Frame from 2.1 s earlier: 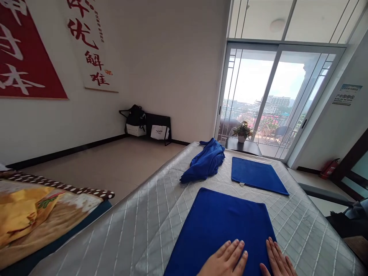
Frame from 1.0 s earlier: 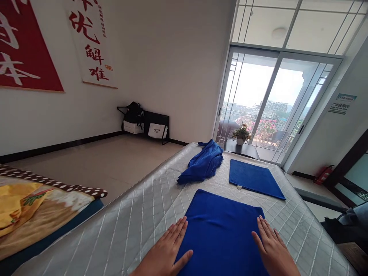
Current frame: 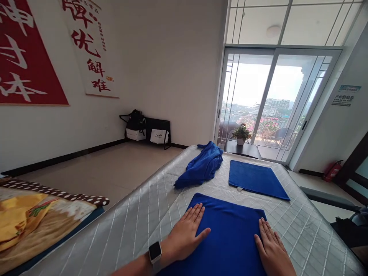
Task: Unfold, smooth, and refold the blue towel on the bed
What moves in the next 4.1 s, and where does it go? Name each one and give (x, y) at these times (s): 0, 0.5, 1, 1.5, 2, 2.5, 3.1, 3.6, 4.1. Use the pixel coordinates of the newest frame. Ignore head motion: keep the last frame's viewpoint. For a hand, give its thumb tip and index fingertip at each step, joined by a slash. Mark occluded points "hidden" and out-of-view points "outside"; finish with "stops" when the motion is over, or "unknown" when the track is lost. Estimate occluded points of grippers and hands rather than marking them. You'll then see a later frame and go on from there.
blue towel: (221, 235) (220, 233) (221, 234) (220, 234) (225, 236) (224, 233) (224, 234) (224, 235) (229, 239)
left hand: (208, 230)/(207, 208) (197, 227)/(196, 206) (203, 225)/(197, 206) (266, 230)/(259, 212) (213, 210)/(208, 196) (207, 208)/(203, 195) (207, 210)/(203, 195) (208, 210)/(203, 195) (227, 222)/(223, 203)
right hand: (257, 238)/(259, 222) (255, 223)/(257, 210) (255, 224)/(257, 211) (258, 228)/(255, 213) (256, 224)/(258, 211) unknown

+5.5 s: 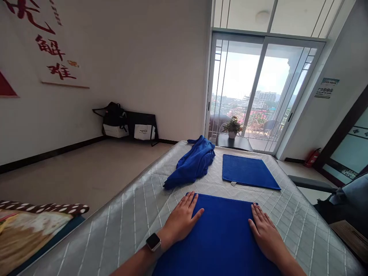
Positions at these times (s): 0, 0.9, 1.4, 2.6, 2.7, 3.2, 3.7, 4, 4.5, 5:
left hand: (202, 211)/(199, 195) (197, 211)/(194, 194) (198, 212)/(194, 194) (206, 212)/(201, 196) (203, 212)/(198, 196) (204, 212)/(198, 195) (204, 212)/(198, 195) (209, 214)/(205, 196) (251, 245)/(249, 219) (201, 234)/(197, 210)
right hand: (250, 221)/(251, 206) (252, 216)/(252, 202) (249, 217)/(251, 204) (250, 218)/(252, 204) (250, 218)/(252, 204) (250, 218)/(253, 204) (250, 229)/(253, 214) stops

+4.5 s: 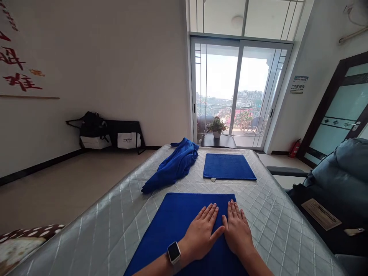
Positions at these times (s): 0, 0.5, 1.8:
left hand: (222, 230)/(222, 208) (177, 228)/(175, 207) (176, 224)/(169, 205)
right hand: (226, 218)/(228, 204) (225, 217)/(230, 203) (225, 236)/(232, 219)

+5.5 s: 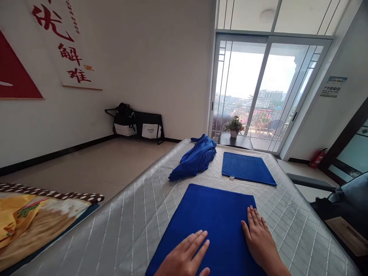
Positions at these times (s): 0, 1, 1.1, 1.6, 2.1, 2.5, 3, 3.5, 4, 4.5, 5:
blue towel: (214, 225) (215, 220) (215, 221) (213, 220) (213, 220) (214, 218) (217, 220) (216, 221) stops
left hand: (205, 270)/(216, 242) (192, 218)/(190, 198) (193, 218)/(190, 198) (192, 218)/(189, 199) (229, 222)/(227, 203) (236, 205)/(232, 192) (204, 196)/(201, 185) (200, 194)/(196, 183) (200, 195)/(197, 184) (222, 201)/(219, 190) (225, 209)/(223, 194)
right hand: (244, 224)/(247, 210) (247, 223)/(249, 209) (246, 219)/(249, 206) (244, 207)/(248, 197) (245, 207)/(249, 197) (245, 207)/(249, 197) (245, 207)/(249, 197) (247, 208)/(249, 198) (242, 205)/(246, 195) stops

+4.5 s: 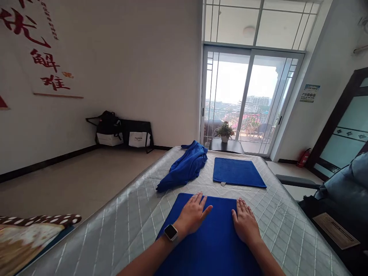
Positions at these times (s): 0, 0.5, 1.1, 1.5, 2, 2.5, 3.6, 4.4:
left hand: (212, 210)/(209, 198) (215, 218)/(214, 202) (191, 211)/(186, 197) (191, 211)/(186, 197) (199, 219)/(196, 201) (225, 228)/(222, 208) (218, 243)/(217, 218) (177, 245)/(176, 218)
right hand: (234, 213)/(238, 202) (235, 212)/(238, 201) (235, 213)/(239, 202) (234, 222)/(238, 208) (234, 224)/(238, 210) (235, 225)/(239, 211) (235, 247)/(241, 228) (236, 247)/(241, 228)

